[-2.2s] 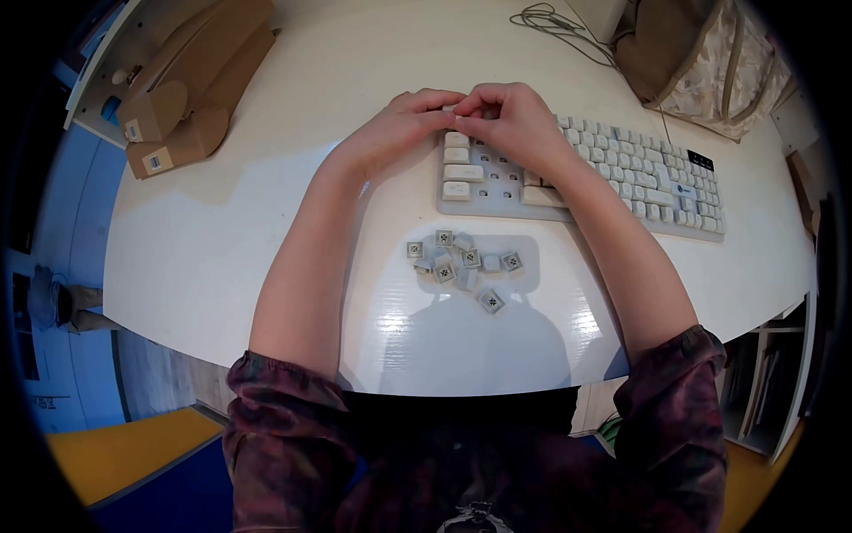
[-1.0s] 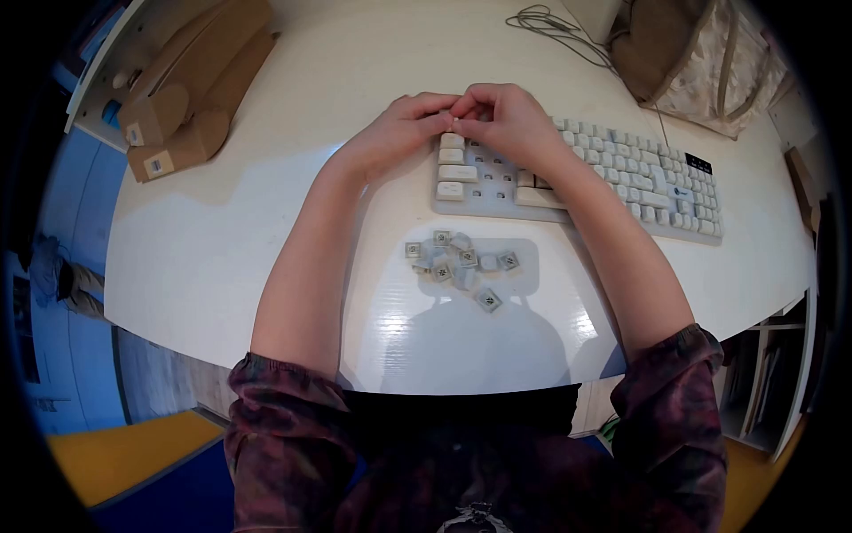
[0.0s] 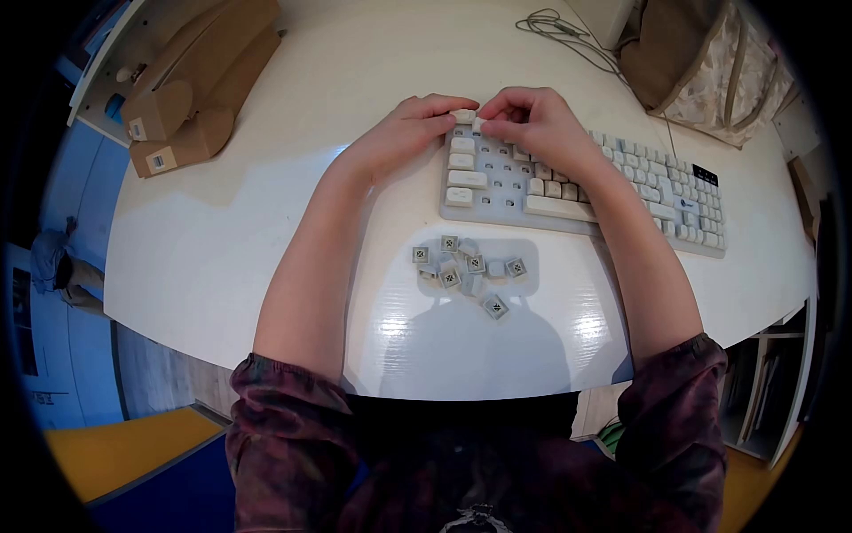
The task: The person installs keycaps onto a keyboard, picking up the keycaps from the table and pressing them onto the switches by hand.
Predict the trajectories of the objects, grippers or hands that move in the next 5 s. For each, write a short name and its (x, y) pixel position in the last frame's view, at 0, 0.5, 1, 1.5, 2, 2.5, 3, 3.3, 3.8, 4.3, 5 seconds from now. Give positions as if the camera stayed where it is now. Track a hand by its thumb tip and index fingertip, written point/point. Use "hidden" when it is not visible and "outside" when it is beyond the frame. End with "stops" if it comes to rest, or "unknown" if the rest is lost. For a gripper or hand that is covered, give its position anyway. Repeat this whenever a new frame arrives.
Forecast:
white keycap: (421, 255) (421, 255) (421, 255) (421, 255) (421, 255) (421, 255) (421, 255) (421, 255) (425, 225) (430, 192) (459, 130)
left hand: (454, 118)/(473, 110) (485, 120)/(479, 112) (482, 118)/(476, 113) unknown
right hand: (485, 131)/(486, 125) (482, 135)/(483, 129) (480, 131)/(482, 126) (482, 128)/(485, 121) (484, 129)/(489, 124) (482, 132)/(485, 124) (487, 130)/(489, 127) (467, 148)/(463, 142) (439, 253)/(432, 242) (433, 198)/(435, 183) (485, 112)/(482, 91)

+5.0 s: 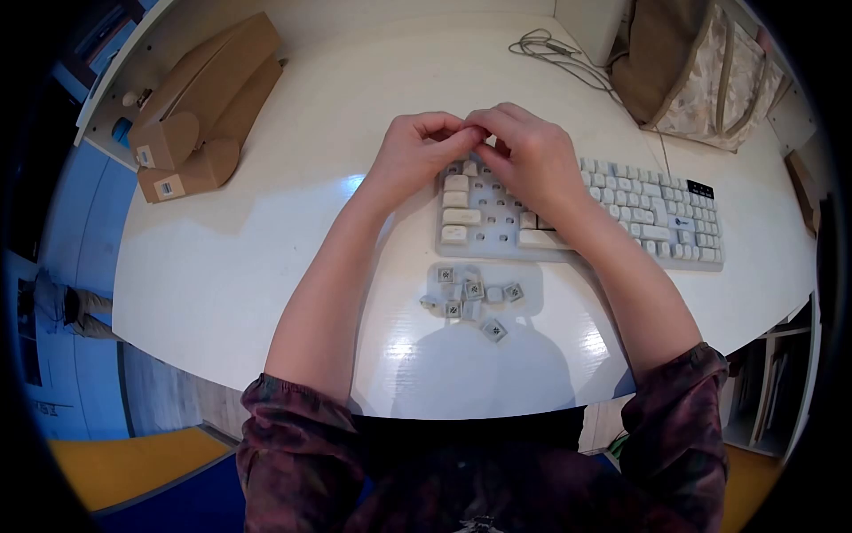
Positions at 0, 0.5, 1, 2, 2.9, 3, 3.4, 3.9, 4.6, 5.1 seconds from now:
white keycap: (454, 162) (472, 122) (475, 120) (468, 131) (489, 163) stops
white keycap: (513, 292) (513, 292) (513, 292) (513, 292) (513, 292) (513, 292) (513, 292) (513, 292) (513, 292) (524, 219)
left hand: (472, 135)/(478, 132) (464, 131)/(467, 111) (464, 127)/(467, 108) (460, 131)/(477, 123) (490, 159)/(490, 135) (492, 159)/(491, 137) (495, 163)/(494, 141) (489, 164)/(488, 143) (474, 139)/(466, 127) (506, 289)/(503, 270)
right hand: (478, 147)/(474, 126) (481, 135)/(480, 116) (482, 133)/(479, 111) (480, 142)/(469, 120) (493, 176)/(496, 164) (493, 176)/(495, 165) (498, 162)/(499, 161) (497, 166)/(496, 152) (497, 148)/(493, 143) (498, 142)/(495, 139)

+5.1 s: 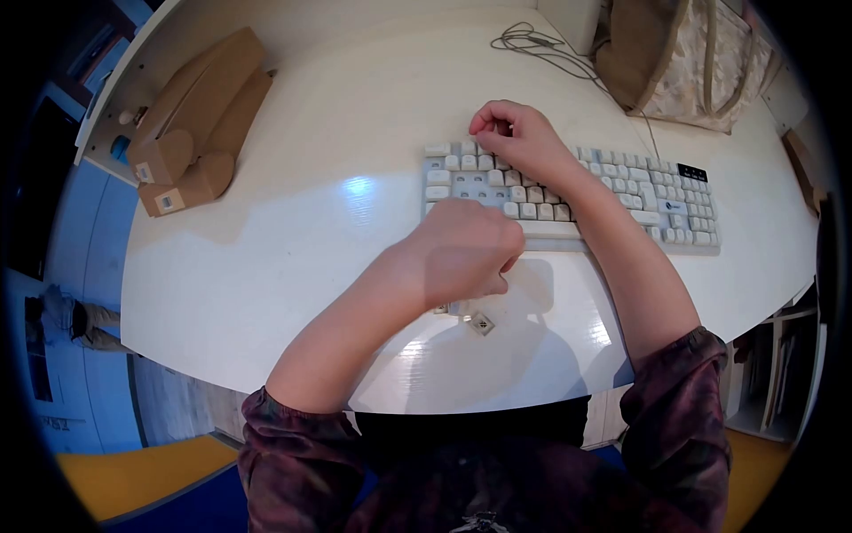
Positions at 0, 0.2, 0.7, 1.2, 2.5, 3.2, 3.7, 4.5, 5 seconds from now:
white keycap: (503, 212) (504, 176) (447, 114) (446, 117) (448, 117) (435, 160) (435, 156) (432, 164) (432, 164)
left hand: (493, 283)/(489, 264) (490, 176)/(501, 171) (438, 118)/(445, 101) (440, 129)/(445, 99) (443, 126)/(445, 107) (436, 148)/(438, 135) (436, 160)/(442, 146) (437, 151)/(445, 146) (434, 146)/(443, 144)
right hand: (479, 138)/(476, 135) (484, 101)/(480, 100) (462, 123)/(458, 106) (456, 131)/(452, 108) (454, 129)/(454, 108) (444, 166)/(444, 153) (442, 161)/(441, 156) (451, 155)/(448, 150) (436, 280)/(444, 258)

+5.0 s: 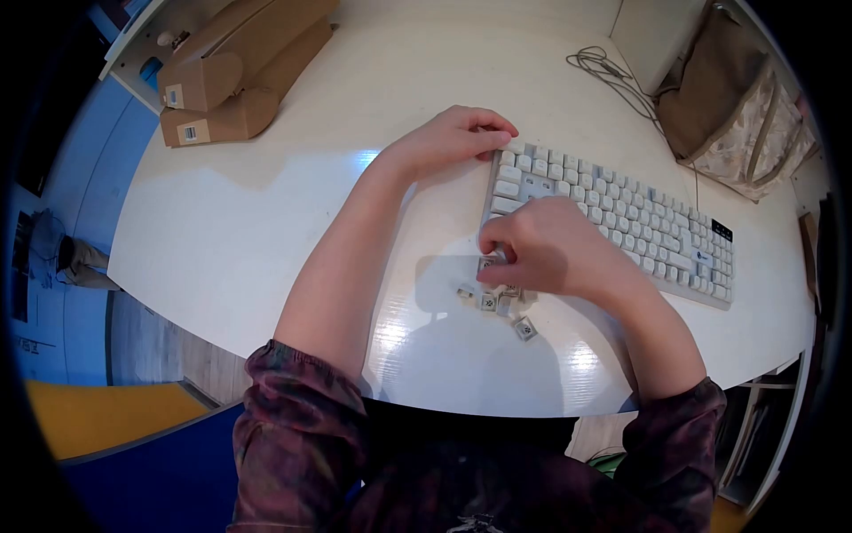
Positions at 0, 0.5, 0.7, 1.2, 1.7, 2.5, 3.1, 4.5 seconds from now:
white keycap: (487, 265) (539, 130) (542, 129) (545, 134) (537, 119) (540, 121) (535, 147) (529, 175)
left hand: (512, 140)/(516, 141) (519, 109)/(518, 117) (535, 119)/(533, 128) (541, 140)/(539, 125) (531, 127)/(532, 110) (531, 125)/(528, 121) (518, 116)/(518, 105) (535, 177)/(536, 150)
right hand: (492, 275)/(503, 254) (534, 142)/(538, 124) (538, 140)/(545, 122) (550, 142)/(552, 123) (542, 135)/(546, 115) (541, 134)/(545, 114) (539, 157)/(543, 142) (537, 185)/(545, 176)

